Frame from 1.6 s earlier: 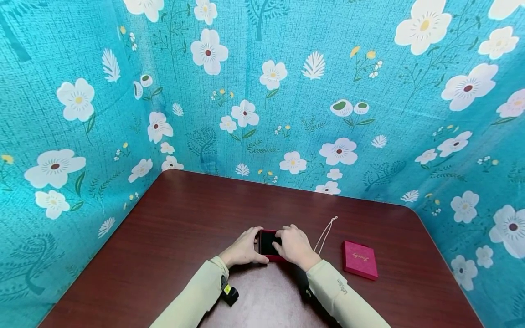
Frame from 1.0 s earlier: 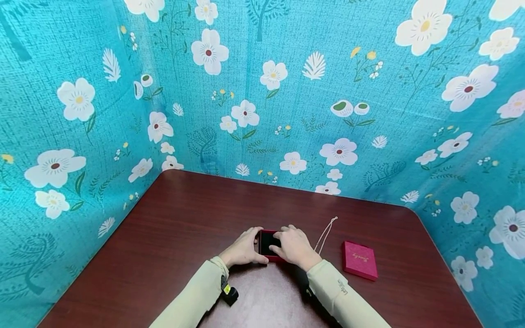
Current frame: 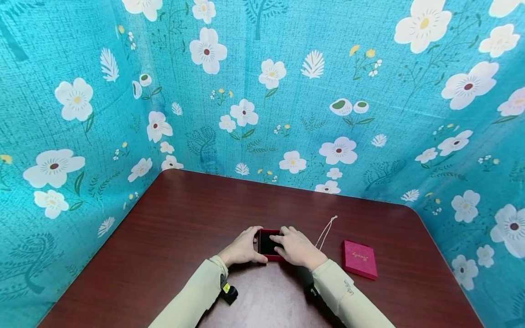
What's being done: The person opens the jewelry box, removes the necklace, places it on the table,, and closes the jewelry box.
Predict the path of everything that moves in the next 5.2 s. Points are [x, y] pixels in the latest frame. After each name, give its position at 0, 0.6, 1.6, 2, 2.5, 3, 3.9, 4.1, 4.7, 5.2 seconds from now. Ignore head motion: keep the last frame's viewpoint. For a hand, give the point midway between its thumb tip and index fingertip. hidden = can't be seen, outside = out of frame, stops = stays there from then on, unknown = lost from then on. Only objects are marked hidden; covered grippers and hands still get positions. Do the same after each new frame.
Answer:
red jewelry box lid with gold lettering: [359, 259] [359, 259] [359, 259] [358, 257] [358, 257] [358, 257] [344, 244] [336, 243] [316, 239] [304, 237]
right hand: [277, 244] [296, 240] [349, 247] [359, 257] [363, 260] [365, 262] [352, 249] [345, 247] [324, 244] [311, 241]

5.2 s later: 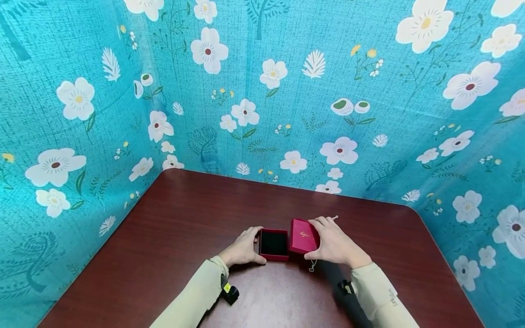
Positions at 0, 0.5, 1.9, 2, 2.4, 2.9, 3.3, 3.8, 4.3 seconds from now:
red jewelry box lid with gold lettering: [304, 237] [293, 237] [276, 241] stops
right hand: [311, 241] [300, 241] [283, 244] [282, 244] [280, 243] [280, 244] [281, 244] [288, 245] [288, 245]

